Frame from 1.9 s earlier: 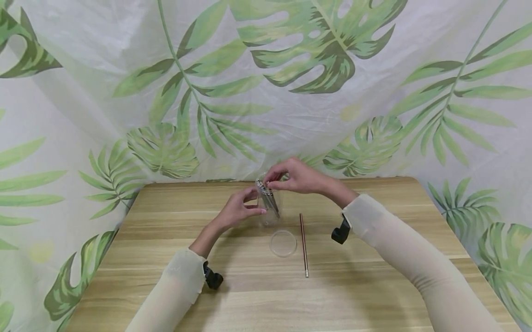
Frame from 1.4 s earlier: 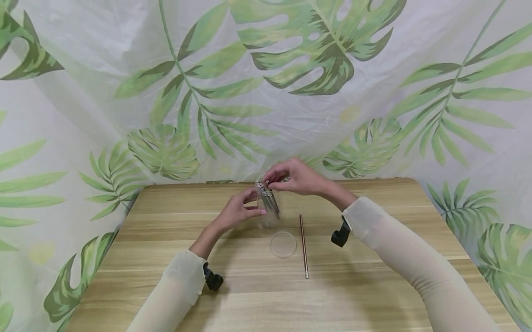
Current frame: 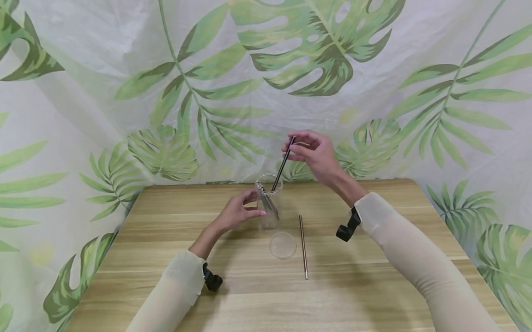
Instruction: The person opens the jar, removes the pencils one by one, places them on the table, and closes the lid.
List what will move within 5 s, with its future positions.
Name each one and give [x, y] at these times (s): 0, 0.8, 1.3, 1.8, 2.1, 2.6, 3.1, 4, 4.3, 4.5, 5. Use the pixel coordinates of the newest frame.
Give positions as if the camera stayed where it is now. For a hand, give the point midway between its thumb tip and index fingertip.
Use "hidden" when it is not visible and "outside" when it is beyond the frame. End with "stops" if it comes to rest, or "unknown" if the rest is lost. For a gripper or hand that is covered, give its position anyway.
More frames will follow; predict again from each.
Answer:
dark blue striped pencil: [283, 165] [302, 154] [321, 169] [326, 189] [324, 201] [320, 223] [315, 238] [312, 245] stops
right hand: [278, 143] [307, 127] [318, 134] [316, 155] [312, 170] [305, 193] [300, 209] [295, 216] stops

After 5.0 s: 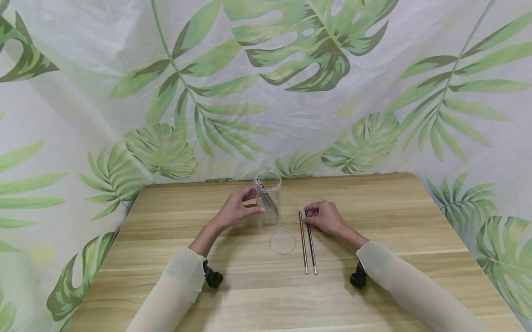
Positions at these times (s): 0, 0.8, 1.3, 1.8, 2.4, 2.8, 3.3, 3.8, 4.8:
right hand: [293, 214] [292, 192] [280, 179] [267, 175] [256, 180] [254, 182] [253, 185] [252, 185] [252, 179]

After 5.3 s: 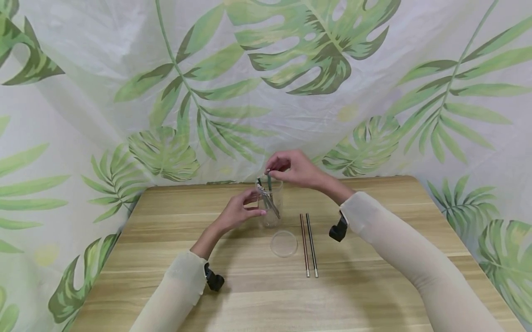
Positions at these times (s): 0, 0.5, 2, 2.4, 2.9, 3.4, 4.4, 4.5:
teal striped pencil: [271, 192] [273, 185] [292, 151] [304, 161] [315, 186] [322, 206] [322, 233] [322, 235]
right hand: [258, 173] [264, 165] [296, 124] [302, 129] [304, 152] [308, 174] [308, 203] [308, 205]

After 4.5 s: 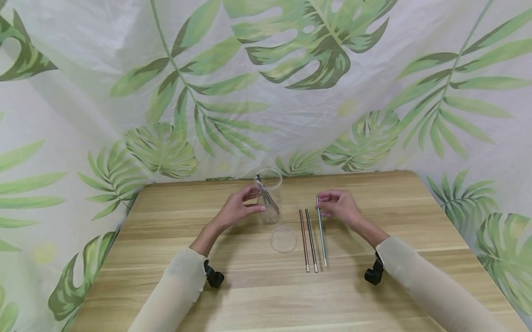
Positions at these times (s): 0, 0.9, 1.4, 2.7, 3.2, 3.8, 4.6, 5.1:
right hand: [307, 201] [303, 209] [302, 211] [301, 211] [294, 193] [277, 175] [255, 170] [251, 174]

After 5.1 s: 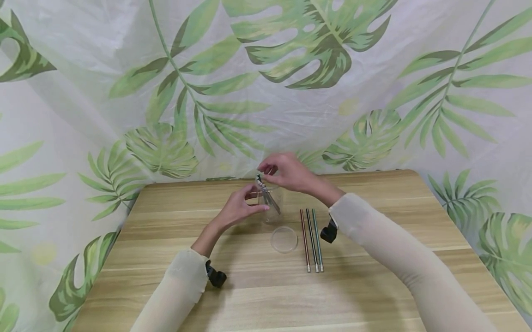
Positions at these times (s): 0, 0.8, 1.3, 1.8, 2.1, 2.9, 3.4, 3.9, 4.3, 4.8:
teal striped pencil: [266, 193] [266, 192] [266, 193] [266, 192] [264, 189] [269, 178] [276, 168] [285, 161] [301, 149] [314, 154]
right hand: [251, 174] [250, 176] [250, 178] [250, 176] [252, 172] [266, 157] [275, 149] [287, 136] [306, 124] [318, 124]

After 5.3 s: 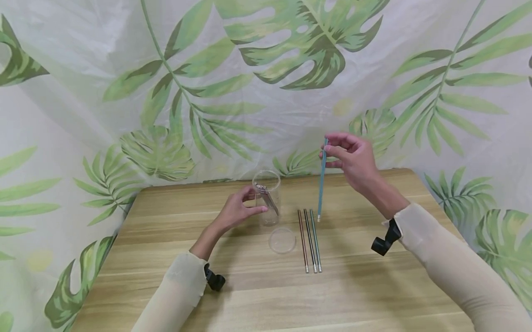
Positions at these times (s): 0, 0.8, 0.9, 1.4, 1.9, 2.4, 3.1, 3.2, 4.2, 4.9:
teal striped pencil: [322, 180] [326, 210] [326, 213] [325, 225] [325, 234] [325, 236] [323, 240] stops
right hand: [313, 143] [314, 177] [314, 179] [313, 193] [313, 202] [311, 206] [308, 210] [307, 211] [305, 212] [303, 205]

